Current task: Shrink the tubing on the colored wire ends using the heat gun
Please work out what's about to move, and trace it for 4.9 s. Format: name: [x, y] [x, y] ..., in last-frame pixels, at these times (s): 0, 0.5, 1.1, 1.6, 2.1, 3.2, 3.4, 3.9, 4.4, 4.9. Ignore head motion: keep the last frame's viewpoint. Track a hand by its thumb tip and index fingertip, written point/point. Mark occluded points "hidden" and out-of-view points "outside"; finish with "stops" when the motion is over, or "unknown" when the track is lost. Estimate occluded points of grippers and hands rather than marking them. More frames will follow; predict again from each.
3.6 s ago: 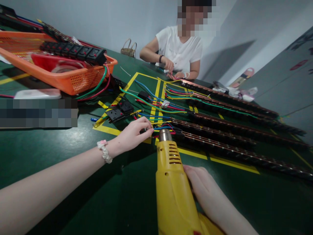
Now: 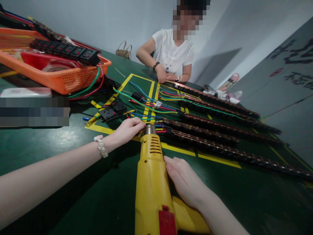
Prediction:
yellow heat gun: [154, 188] [156, 187] [154, 189] [170, 187] [176, 184] [153, 182] [154, 182] [171, 181] [173, 179] [152, 177]
left hand: [146, 124]/[144, 131] [146, 126]/[139, 135] [145, 126]/[138, 135] [147, 126]/[140, 137] [144, 126]/[141, 136] [145, 124]/[139, 133] stops
right hand: [166, 163]/[164, 174] [172, 179]/[161, 147] [164, 171]/[152, 143] [178, 167]/[169, 142] [185, 168]/[177, 142] [165, 168]/[153, 141] [166, 170]/[155, 143] [181, 167]/[172, 143] [183, 168]/[174, 143] [167, 172]/[154, 142]

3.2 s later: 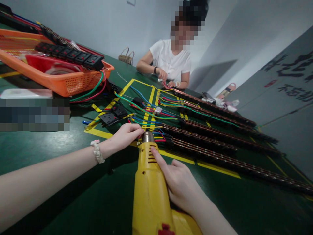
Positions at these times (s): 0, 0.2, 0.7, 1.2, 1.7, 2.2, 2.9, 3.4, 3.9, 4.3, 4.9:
yellow heat gun: [152, 192] [153, 191] [170, 191] [172, 188] [150, 186] [152, 181] [158, 187] [169, 189] [164, 187] [150, 188] [157, 187]
right hand: [163, 176]/[153, 149] [165, 178]/[154, 150] [180, 176]/[172, 150] [182, 176]/[174, 150] [166, 180]/[153, 149] [168, 179]/[155, 149] [173, 181]/[161, 150] [180, 182]/[172, 152] [176, 181]/[167, 151] [163, 180]/[152, 149] [175, 180]/[160, 150]

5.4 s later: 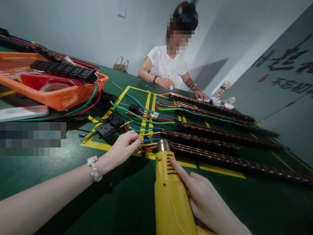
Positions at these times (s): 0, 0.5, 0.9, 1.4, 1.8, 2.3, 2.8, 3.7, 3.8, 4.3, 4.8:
yellow heat gun: [172, 197] [171, 198] [153, 197] [164, 197] [168, 198] [157, 197] [150, 198] [154, 196] [154, 195] [154, 197] [154, 198]
left hand: [143, 138]/[136, 148] [143, 141]/[143, 143] [142, 138]/[144, 141] [142, 137]/[144, 139] [143, 139]/[143, 141] [142, 143]/[142, 145] [140, 138]/[138, 144] [141, 135]/[139, 143] stops
right hand: [186, 186]/[172, 159] [181, 185]/[168, 157] [168, 185]/[151, 155] [177, 183]/[163, 154] [181, 183]/[167, 157] [169, 187]/[156, 156] [165, 187]/[151, 154] [173, 189]/[159, 167] [172, 190]/[163, 181] [169, 190]/[167, 190] [172, 190]/[168, 192]

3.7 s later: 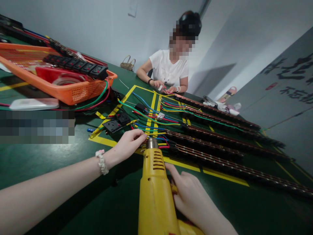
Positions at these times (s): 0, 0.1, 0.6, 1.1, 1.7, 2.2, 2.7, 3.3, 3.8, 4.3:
yellow heat gun: [157, 195] [157, 195] [157, 197] [157, 197] [177, 200] [165, 201] [155, 199] [164, 200] [174, 204] [161, 202]
right hand: [177, 190]/[163, 167] [176, 191]/[166, 181] [172, 191]/[170, 191] [176, 192]/[171, 192] [187, 196]/[184, 199] [177, 191]/[173, 193] [172, 188]/[164, 178] [182, 191]/[176, 188] [189, 191]/[179, 160] [175, 192]/[160, 159]

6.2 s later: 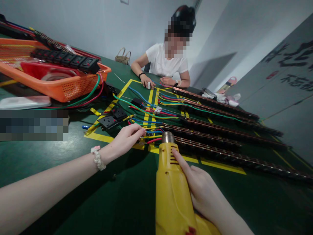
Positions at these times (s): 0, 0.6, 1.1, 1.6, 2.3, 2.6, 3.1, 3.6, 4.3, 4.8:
yellow heat gun: [174, 192] [153, 195] [164, 195] [173, 195] [154, 191] [155, 190] [163, 193] [173, 198] [153, 193] [169, 194]
right hand: [185, 178]/[174, 151] [166, 176]/[153, 149] [177, 177]/[163, 149] [185, 177]/[174, 150] [167, 176]/[154, 149] [169, 177]/[154, 150] [182, 184]/[163, 154] [188, 184]/[172, 155] [167, 177]/[153, 149] [181, 180]/[170, 151]

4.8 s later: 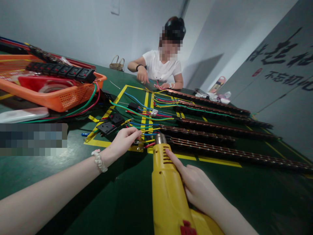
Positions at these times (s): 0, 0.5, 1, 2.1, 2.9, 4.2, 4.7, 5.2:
yellow heat gun: [170, 192] [166, 192] [153, 192] [155, 193] [174, 193] [172, 191] [163, 190] [154, 191]
right hand: [180, 177]/[168, 151] [179, 180]/[165, 150] [168, 178]/[154, 150] [172, 180]/[155, 151] [184, 180]/[175, 151] [186, 179]/[174, 149] [174, 178]/[171, 181] [166, 177]/[164, 179]

